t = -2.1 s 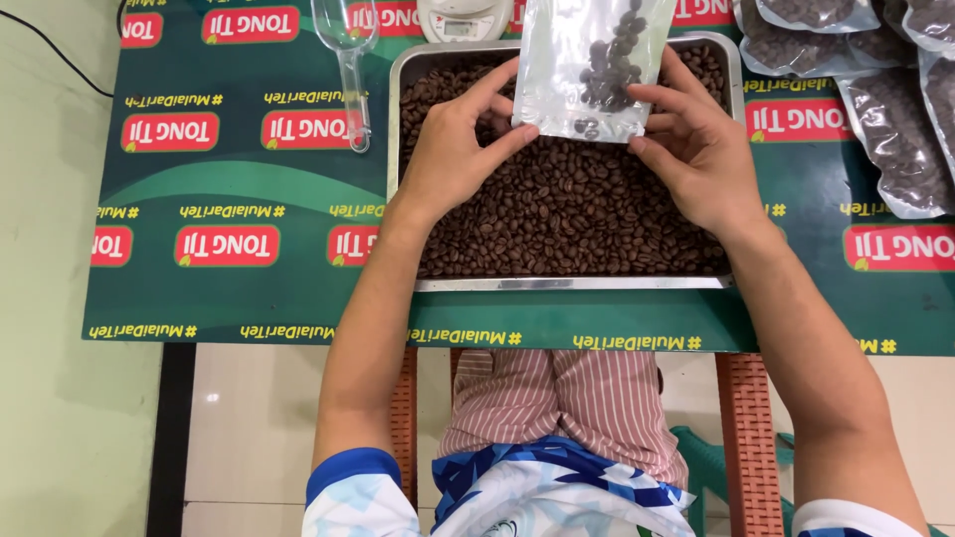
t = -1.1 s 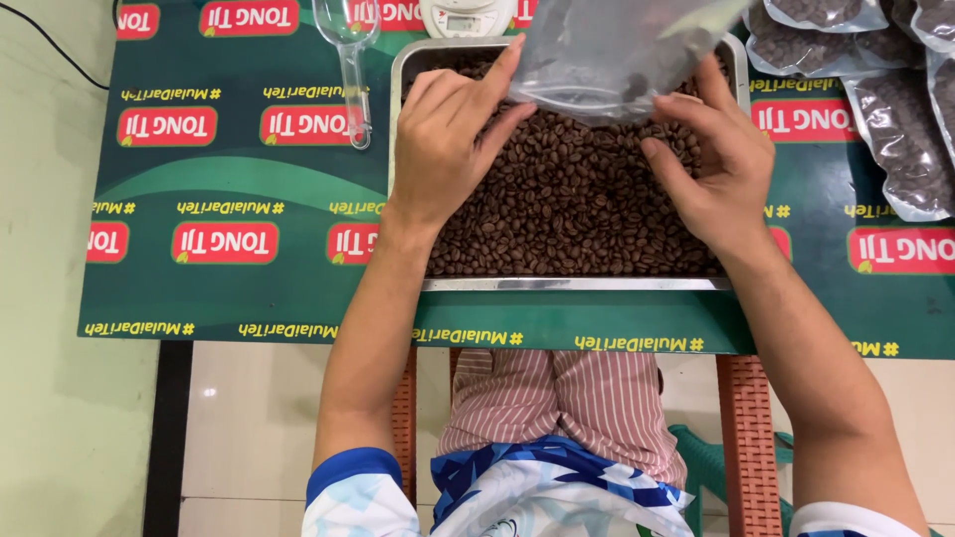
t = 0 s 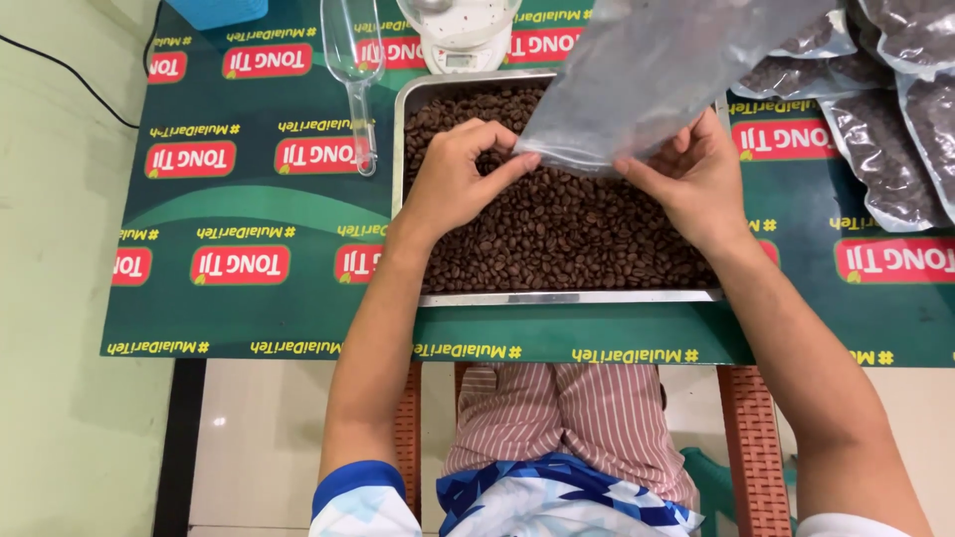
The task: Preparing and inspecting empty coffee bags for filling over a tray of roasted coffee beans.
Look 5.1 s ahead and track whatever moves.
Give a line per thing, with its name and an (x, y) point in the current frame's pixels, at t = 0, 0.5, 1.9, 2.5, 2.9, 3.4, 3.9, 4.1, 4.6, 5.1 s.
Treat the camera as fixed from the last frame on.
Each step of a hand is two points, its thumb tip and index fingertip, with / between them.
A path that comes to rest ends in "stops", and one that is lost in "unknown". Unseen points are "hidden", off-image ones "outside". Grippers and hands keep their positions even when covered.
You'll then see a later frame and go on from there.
silver zip pouch with clear front: (657, 72) (667, 97) (598, 124) (532, 151) (570, 117) (585, 121) (561, 222) (567, 217) (572, 225) (578, 231)
left hand: (536, 161)/(525, 158) (549, 188)/(518, 191) (521, 145)/(509, 114) (479, 109)/(434, 57) (511, 143)/(501, 94) (553, 203)/(547, 133) (546, 191)/(545, 169) (526, 155)/(527, 155) (523, 155)/(509, 172) (531, 160)/(515, 173)
right hand: (620, 165)/(683, 150) (598, 201)/(629, 159) (663, 131)/(662, 140) (618, 170)/(620, 160) (611, 196)/(620, 172) (611, 177)/(612, 176) (626, 171)/(615, 166) (621, 158)/(619, 163) (633, 162)/(644, 169) (625, 168)/(634, 167)

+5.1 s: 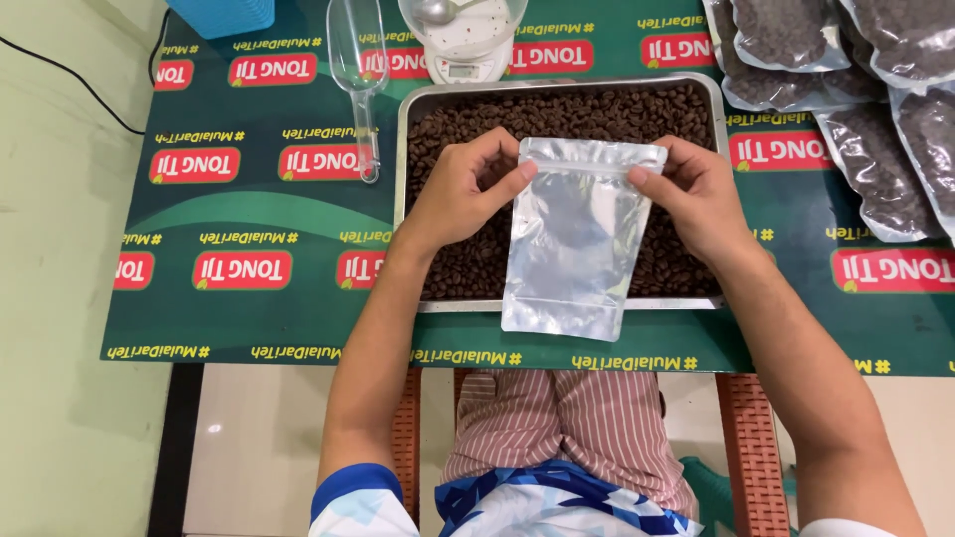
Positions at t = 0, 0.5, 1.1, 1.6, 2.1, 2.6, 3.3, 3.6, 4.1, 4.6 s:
silver zip pouch with clear front: (579, 236) (587, 244) (597, 260) (586, 278) (579, 289) (575, 281) (578, 241) (582, 245) (587, 229) (632, 154)
left hand: (534, 166)/(517, 178) (546, 172)/(532, 193) (577, 199)/(565, 186) (573, 208)/(571, 205) (581, 227)/(580, 215) (575, 217)/(571, 213) (551, 173)/(521, 193) (552, 179)/(517, 193) (539, 159)/(509, 196) (577, 238)/(563, 208)
right hand: (625, 175)/(635, 173) (617, 183)/(630, 177) (610, 199)/(631, 157) (600, 216)/(608, 178) (595, 228)/(595, 205) (599, 225)/(602, 188) (622, 179)/(625, 185) (634, 185)/(641, 193) (640, 157)/(635, 181) (722, 113)/(704, 119)

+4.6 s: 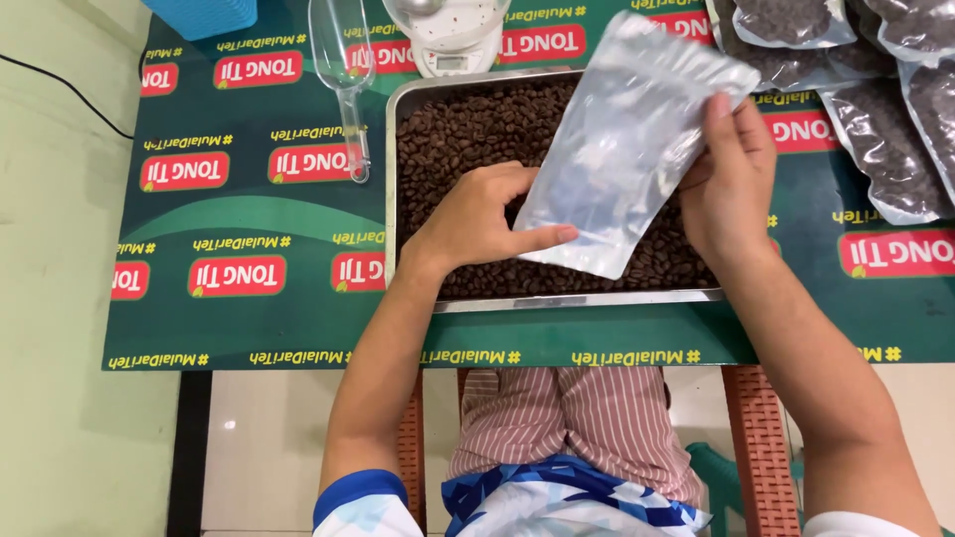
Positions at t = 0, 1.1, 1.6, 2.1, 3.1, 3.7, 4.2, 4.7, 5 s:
silver zip pouch with clear front: (627, 146) (744, 179) outside outside stops
silver zip pouch with clear front: (933, 125) (933, 125) (933, 125) (933, 125) outside (942, 112) (937, 124) stops
left hand: (571, 237)/(557, 205) (714, 317)/(700, 255) (941, 457)/outside (864, 396)/(898, 364) (759, 359)/(803, 310) (727, 314)/(750, 273) (758, 324)/(772, 292) (811, 298)/(790, 274) (875, 248)/(872, 241)
right hand: (718, 100)/(701, 106) (790, 254)/(838, 178) outside outside outside (853, 194)/(901, 142) unknown

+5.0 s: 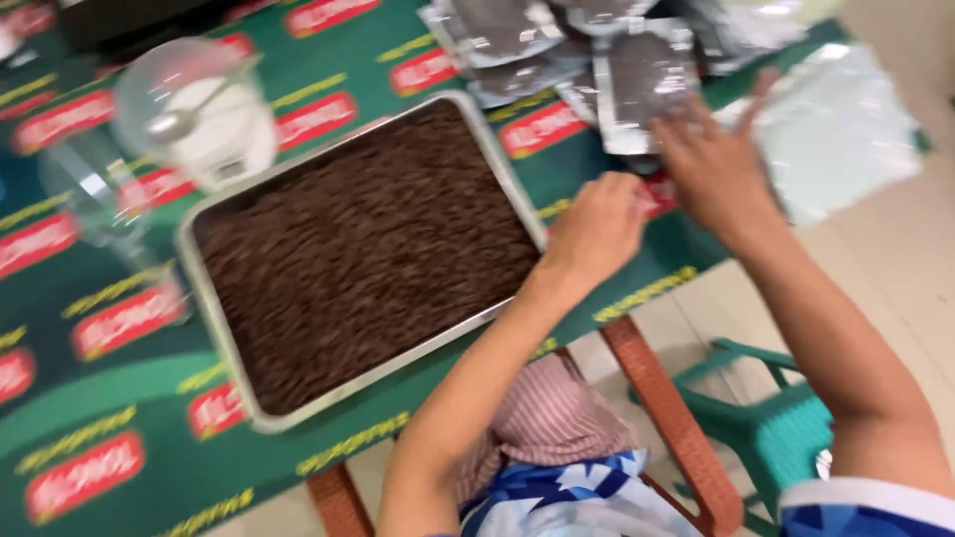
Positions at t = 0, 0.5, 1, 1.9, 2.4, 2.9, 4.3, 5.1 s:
silver zip pouch with clear front: (646, 84) (652, 96) (536, 99) (269, 223) (261, 256) (287, 262) (288, 283) (297, 286)
left hand: (640, 204)/(638, 197) (622, 166)/(595, 169) (497, 146)/(517, 162) (320, 260)/(313, 256) (321, 306)/(331, 293) (346, 305)/(331, 307) (332, 331)/(346, 332) (344, 316)/(338, 337)
right hand: (664, 172)/(654, 125) (665, 157)/(656, 150) (529, 201)/(515, 180) (322, 272)/(292, 197) (334, 308)/(285, 248) (332, 310)/(294, 273) (336, 335)/(371, 322) (345, 320)/(353, 315)

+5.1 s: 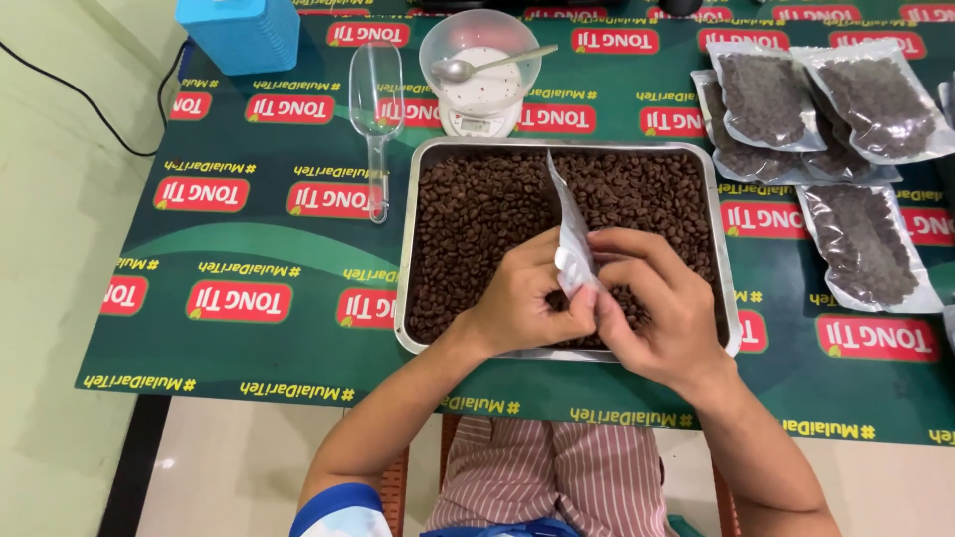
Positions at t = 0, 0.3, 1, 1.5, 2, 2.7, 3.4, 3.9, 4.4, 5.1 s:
silver zip pouch with clear front: (571, 236) (573, 248) (580, 223) (584, 228) (614, 241) (603, 240) (571, 206) (596, 207) (503, 186) (575, 148)
left hand: (604, 282)/(572, 300) (603, 294)/(568, 310) (618, 282)/(576, 289) (597, 271)/(561, 301) (625, 348)/(571, 232) (560, 241)/(586, 177) (527, 214)/(551, 149) (550, 221)/(550, 155) (572, 226)/(454, 123) (495, 165)/(480, 111)
right hand: (602, 286)/(600, 287) (608, 289)/(607, 309) (608, 274)/(610, 280) (609, 278)/(611, 306) (656, 268)/(654, 300) (670, 248)/(674, 282) (630, 231)/(632, 230) (623, 257)/(628, 226) (526, 297)/(550, 206) (640, 202)/(663, 154)

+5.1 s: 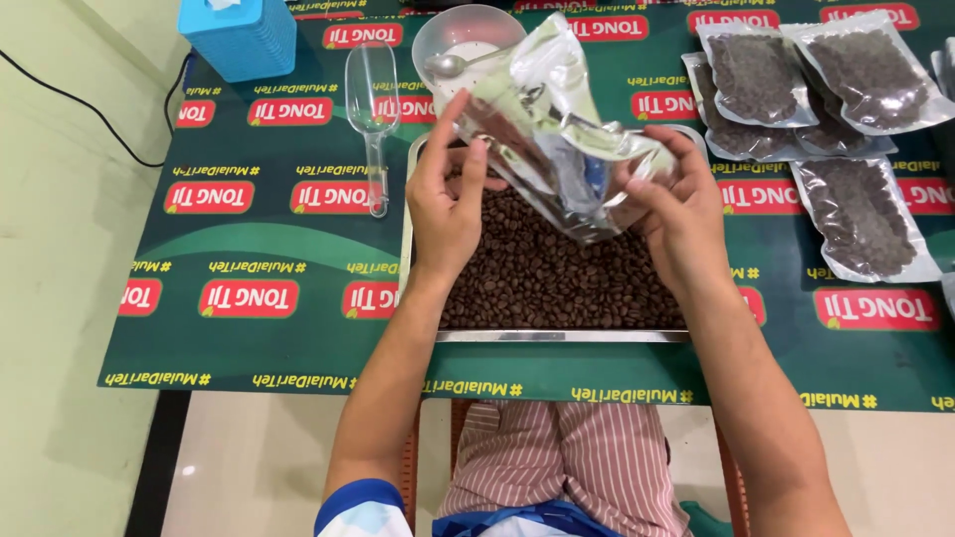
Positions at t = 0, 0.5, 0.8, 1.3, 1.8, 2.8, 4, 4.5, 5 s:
silver zip pouch with clear front: (560, 131) (584, 142) (611, 135) (651, 127) (655, 143) (632, 156) (632, 165) (646, 173) (636, 166)
left hand: (481, 150)/(464, 99) (496, 160)/(489, 137) (539, 181)/(520, 148) (565, 204)/(562, 145) (581, 220)/(584, 156) (567, 210)/(537, 150) (562, 225)/(528, 144) (549, 199)/(534, 142) (561, 196)/(538, 141)
right hand: (627, 182)/(648, 134) (659, 144)/(647, 140) (699, 142)/(685, 142) (737, 145)/(694, 138) (720, 128)/(696, 140) (689, 147)/(661, 164) (657, 183)/(637, 170) (719, 190)/(661, 141) (696, 155)/(667, 149)

